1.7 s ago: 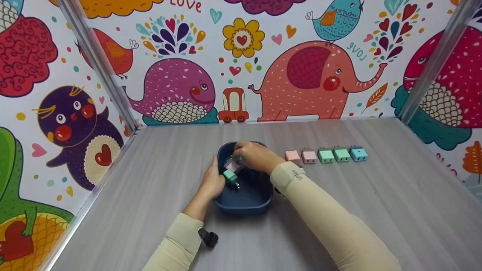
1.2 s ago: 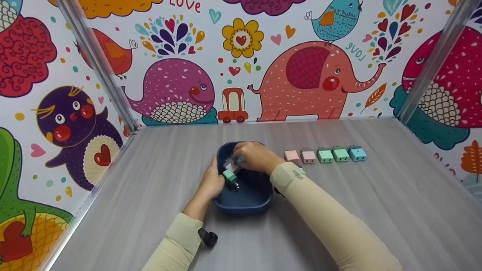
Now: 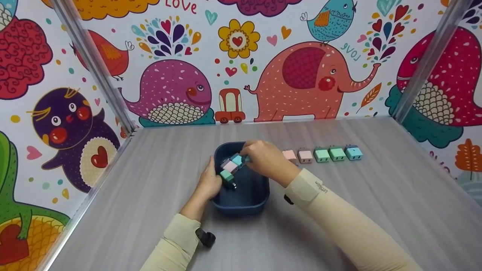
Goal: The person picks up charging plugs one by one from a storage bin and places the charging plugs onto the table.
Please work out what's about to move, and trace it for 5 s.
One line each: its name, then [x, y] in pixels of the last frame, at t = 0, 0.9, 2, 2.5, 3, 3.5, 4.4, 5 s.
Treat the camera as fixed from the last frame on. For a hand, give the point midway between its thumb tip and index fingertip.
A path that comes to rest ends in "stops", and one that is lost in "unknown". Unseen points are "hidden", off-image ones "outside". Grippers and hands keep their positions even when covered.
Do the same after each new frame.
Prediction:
blue charging plug: [247, 160] [285, 159] [307, 159] [305, 170] [305, 171] [305, 171] [305, 172] [311, 172]
right hand: [242, 162] [281, 163] [306, 166] [306, 169] [306, 171] [307, 170] [307, 171] [309, 162]

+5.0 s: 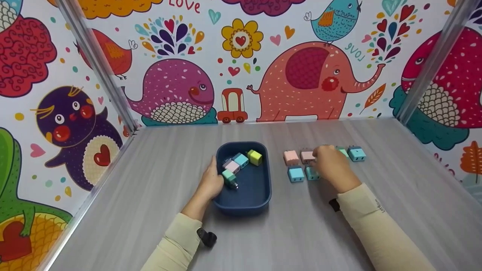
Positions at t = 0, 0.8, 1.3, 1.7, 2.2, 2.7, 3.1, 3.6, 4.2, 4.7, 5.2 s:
right hand: [312, 163] [286, 161] [254, 162] [248, 159] [247, 159] [248, 160] [248, 169] [240, 181] stops

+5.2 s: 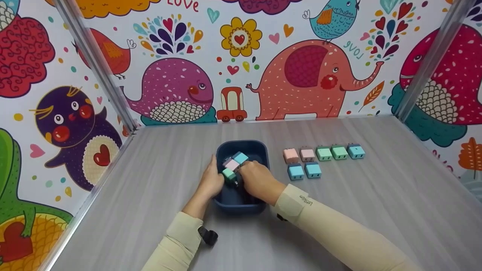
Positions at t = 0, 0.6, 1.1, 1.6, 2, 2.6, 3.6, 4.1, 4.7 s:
yellow charging plug: hidden hidden [247, 167] [261, 162] [277, 161] [302, 162] [329, 162] [327, 168] [327, 169]
right hand: [242, 179] [242, 177] [245, 172] [259, 165] [274, 165] [298, 167] [323, 165] stops

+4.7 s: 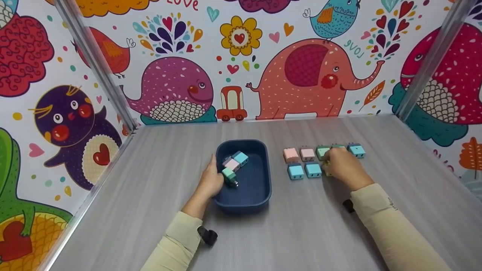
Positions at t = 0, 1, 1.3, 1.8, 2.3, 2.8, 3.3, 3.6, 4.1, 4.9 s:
right hand: [322, 168] [322, 167] [322, 167] [330, 155] [322, 153] [306, 157] [268, 166] [248, 171] [231, 175] [234, 178]

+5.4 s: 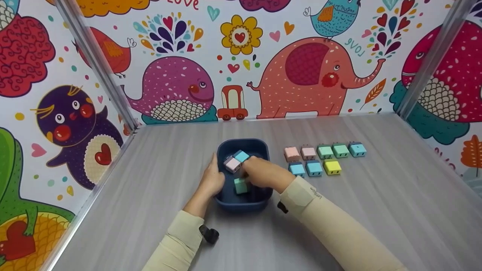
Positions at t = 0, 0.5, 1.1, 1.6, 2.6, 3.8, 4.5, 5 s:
green charging plug: [241, 185] [240, 184] [240, 186] [244, 183] [243, 183] [248, 183] [266, 163] [292, 157]
right hand: [242, 183] [237, 177] [237, 181] [240, 182] [238, 180] [245, 182] [261, 167] [286, 164]

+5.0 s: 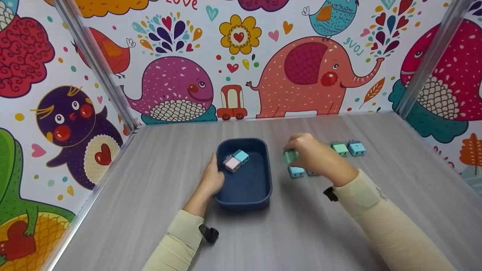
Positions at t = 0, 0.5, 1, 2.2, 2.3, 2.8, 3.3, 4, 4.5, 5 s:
green charging plug: [291, 157] [323, 159] [341, 161] [347, 164] stops
right hand: [285, 163] [316, 166] [333, 167] [341, 170] [341, 170] [341, 169] [341, 170] [335, 159] [308, 164] [279, 178]

